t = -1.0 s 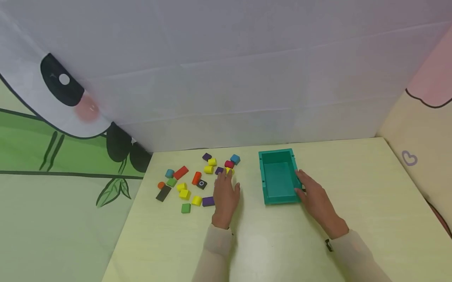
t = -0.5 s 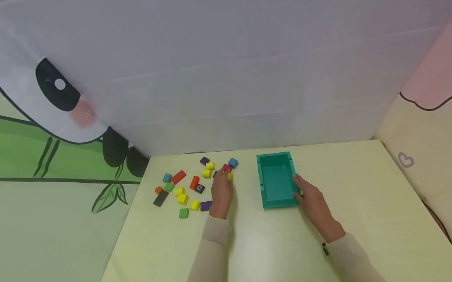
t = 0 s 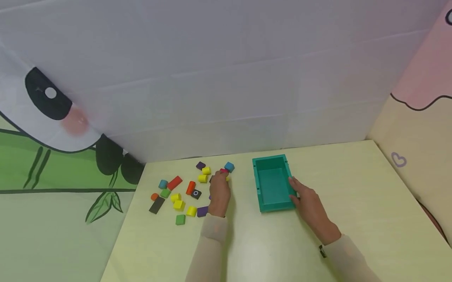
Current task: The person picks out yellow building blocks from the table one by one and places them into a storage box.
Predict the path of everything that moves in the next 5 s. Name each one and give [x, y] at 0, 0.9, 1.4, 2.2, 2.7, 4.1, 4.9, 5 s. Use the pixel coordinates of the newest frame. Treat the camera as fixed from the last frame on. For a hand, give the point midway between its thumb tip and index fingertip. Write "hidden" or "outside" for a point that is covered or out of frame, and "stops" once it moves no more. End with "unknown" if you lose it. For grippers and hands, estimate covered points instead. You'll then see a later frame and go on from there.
yellow cylinder block: [228, 179] [227, 180] [229, 182] [240, 182] [249, 181] [273, 192] hidden hidden
left hand: [220, 178] [221, 178] [221, 180] [235, 182] [244, 180] [268, 191] [268, 196] [268, 197]

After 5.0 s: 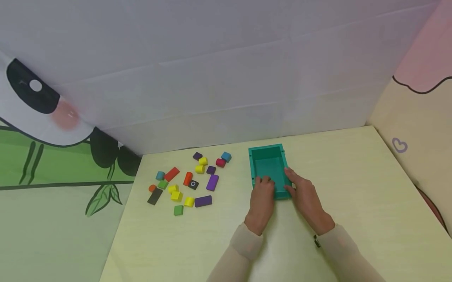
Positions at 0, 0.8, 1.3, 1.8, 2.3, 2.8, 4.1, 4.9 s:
left hand: [265, 187] [264, 186] [264, 185] [264, 185] [265, 185] [266, 187] [243, 178] [209, 185]

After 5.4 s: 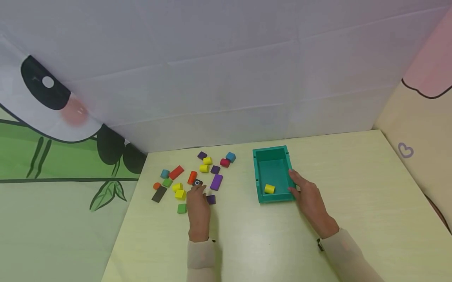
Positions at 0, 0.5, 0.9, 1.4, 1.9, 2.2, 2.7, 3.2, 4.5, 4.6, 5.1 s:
yellow cylinder block: [194, 200] [194, 200] [194, 200] [195, 199] [196, 198] [196, 199] [195, 200] [195, 199] [231, 184] [234, 182] [247, 178]
left hand: [199, 190] [190, 196] [189, 197] [187, 198] [188, 198] [189, 198] [189, 199] [188, 198] [225, 184] [228, 182] [241, 179]

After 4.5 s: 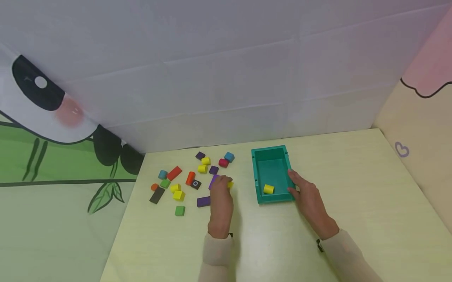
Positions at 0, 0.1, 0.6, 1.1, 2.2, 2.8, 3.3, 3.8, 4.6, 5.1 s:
yellow cylinder block: [230, 185] [233, 183] [246, 179] [260, 180] [278, 184] [283, 185] hidden hidden hidden hidden
left hand: [224, 184] [227, 183] [240, 179] [253, 180] [271, 182] [276, 183] stops

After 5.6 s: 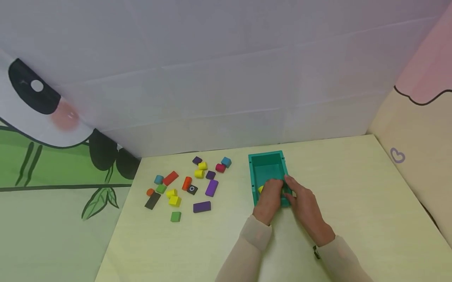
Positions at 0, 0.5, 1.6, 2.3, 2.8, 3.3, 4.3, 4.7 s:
left hand: [275, 190] [272, 186] [221, 184] [189, 188] [178, 194] [171, 198] stops

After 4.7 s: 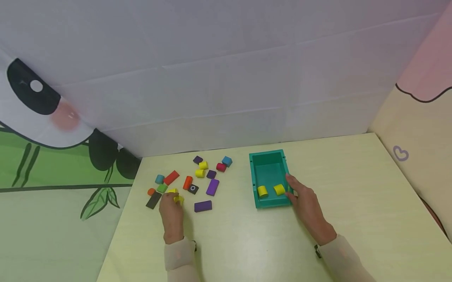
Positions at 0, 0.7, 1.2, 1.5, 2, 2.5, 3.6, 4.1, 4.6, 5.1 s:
yellow cube block: [179, 200] [192, 193] [208, 189] [218, 186] [230, 183] [241, 181] [261, 180] [269, 179] [275, 179] [278, 179]
left hand: [172, 198] [186, 192] [204, 186] [214, 184] [225, 182] [235, 180] [255, 179] [261, 178] [267, 177] [271, 177]

